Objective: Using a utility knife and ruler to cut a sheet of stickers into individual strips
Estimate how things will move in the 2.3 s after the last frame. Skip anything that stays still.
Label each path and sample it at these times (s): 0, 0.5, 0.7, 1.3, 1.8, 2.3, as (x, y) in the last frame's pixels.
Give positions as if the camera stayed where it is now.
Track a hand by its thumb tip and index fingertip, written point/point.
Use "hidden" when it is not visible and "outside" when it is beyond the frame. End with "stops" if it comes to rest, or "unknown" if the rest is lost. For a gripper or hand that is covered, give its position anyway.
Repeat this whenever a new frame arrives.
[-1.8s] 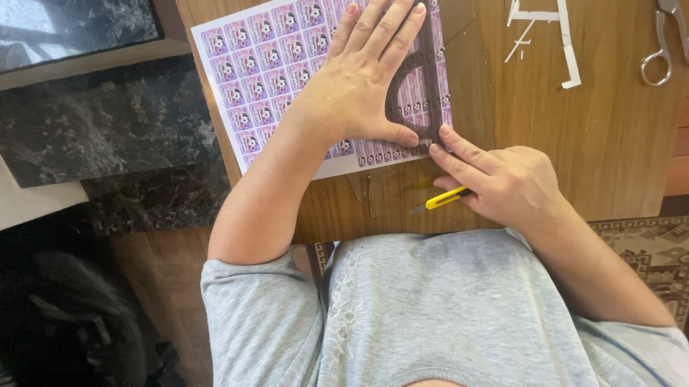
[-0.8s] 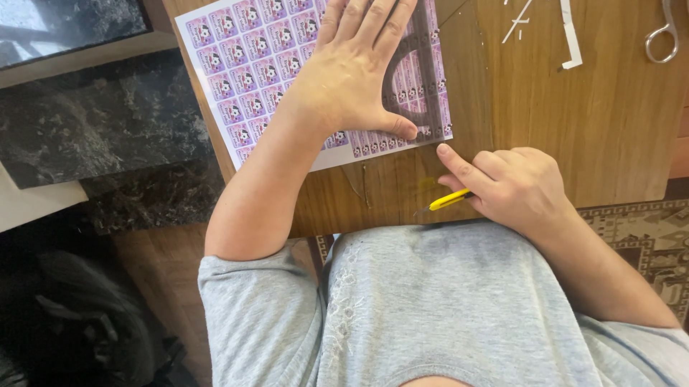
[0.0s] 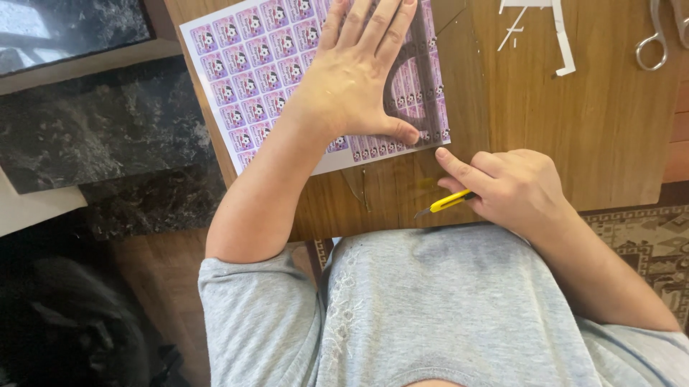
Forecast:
yellow utility knife: (452, 200) (452, 200) (454, 199) outside hidden hidden
right hand: (443, 173)/(441, 155) (444, 173)/(441, 155) (445, 177)/(442, 156) (461, 15)/outside (446, 9)/(441, 11) (454, 44)/(443, 41)

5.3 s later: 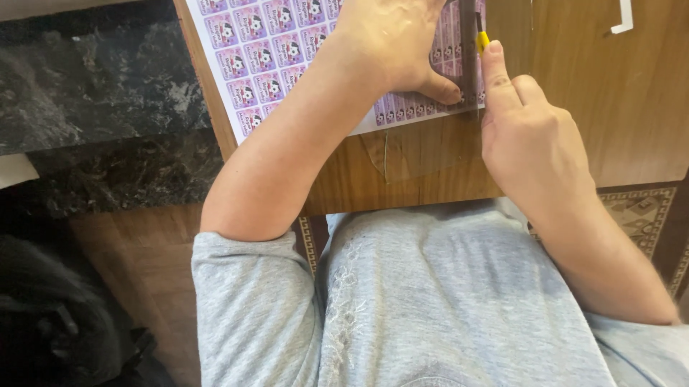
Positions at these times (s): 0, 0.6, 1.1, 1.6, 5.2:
yellow utility knife: (482, 42) (484, 103) (488, 146) outside (480, 34)
dark translucent triangle ruler: hidden hidden (466, 57) (458, 17) hidden
right hand: (498, 106)/(494, 49) (500, 163)/(495, 110) (507, 200)/(501, 149) (481, 82)/(548, 17) (500, 106)/(491, 47)

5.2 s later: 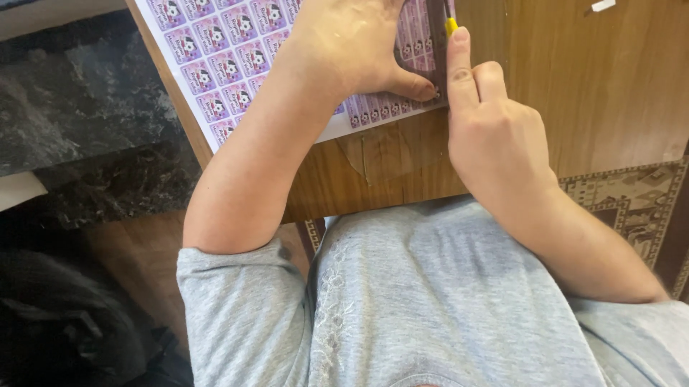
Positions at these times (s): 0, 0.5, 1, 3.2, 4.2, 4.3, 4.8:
yellow utility knife: (451, 27) (473, 118) outside outside outside outside (586, 16)
dark translucent triangle ruler: hidden hidden (430, 16) (419, 25) outside stops
narrow purple sticker strip: hidden (452, 36) (451, 23) (452, 37) outside outside outside
right hand: (479, 101)/(463, 40) (502, 167)/(492, 108) (450, 47)/outside (478, 52)/outside (532, 30)/(550, 31) (533, 36)/(547, 31) (509, 57)/(523, 58)

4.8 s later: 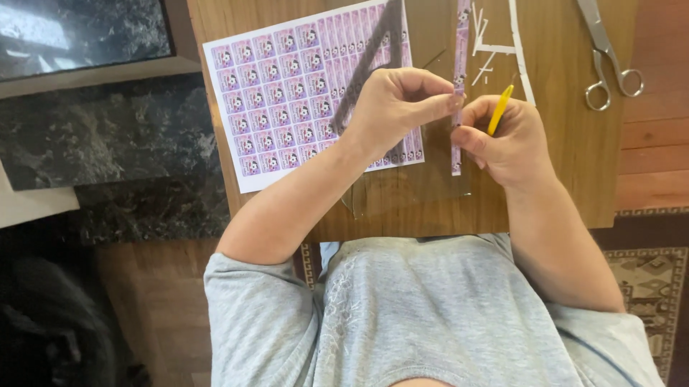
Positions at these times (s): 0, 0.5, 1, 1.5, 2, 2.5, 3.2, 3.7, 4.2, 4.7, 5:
left hand: (461, 100)/(457, 100) (435, 84)/(450, 83) (444, 99)/(451, 98) (448, 99)/(451, 99) (432, 88)/(442, 81) (440, 101)/(445, 100) (442, 99)/(444, 106) (439, 102)/(449, 96) (440, 99)/(445, 101) (431, 91)/(446, 92) (438, 102)/(450, 95)

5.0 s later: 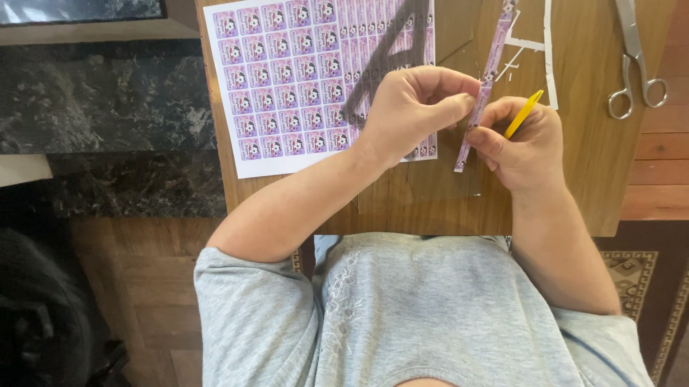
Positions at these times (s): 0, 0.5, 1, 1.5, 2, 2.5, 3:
yellow utility knife: (523, 114) (520, 114) (522, 114) (521, 115) (534, 114) (592, 119) (564, 115)
narrow purple sticker strip: (488, 78) (485, 80) (483, 80) (484, 77) (499, 71) (565, 68) (543, 63)
left hand: (467, 100)/(480, 93) (481, 105)/(477, 98) (472, 85)/(472, 107) (475, 82)/(478, 95) (474, 83)/(476, 86) (569, 47)/(529, 73) (535, 94)/(540, 78)
right hand: (469, 133)/(484, 134) (466, 134)/(481, 134) (469, 133)/(482, 133) (467, 133)/(481, 134) (477, 128)/(493, 132) (522, 133)/(539, 130) (549, 125)/(546, 114)

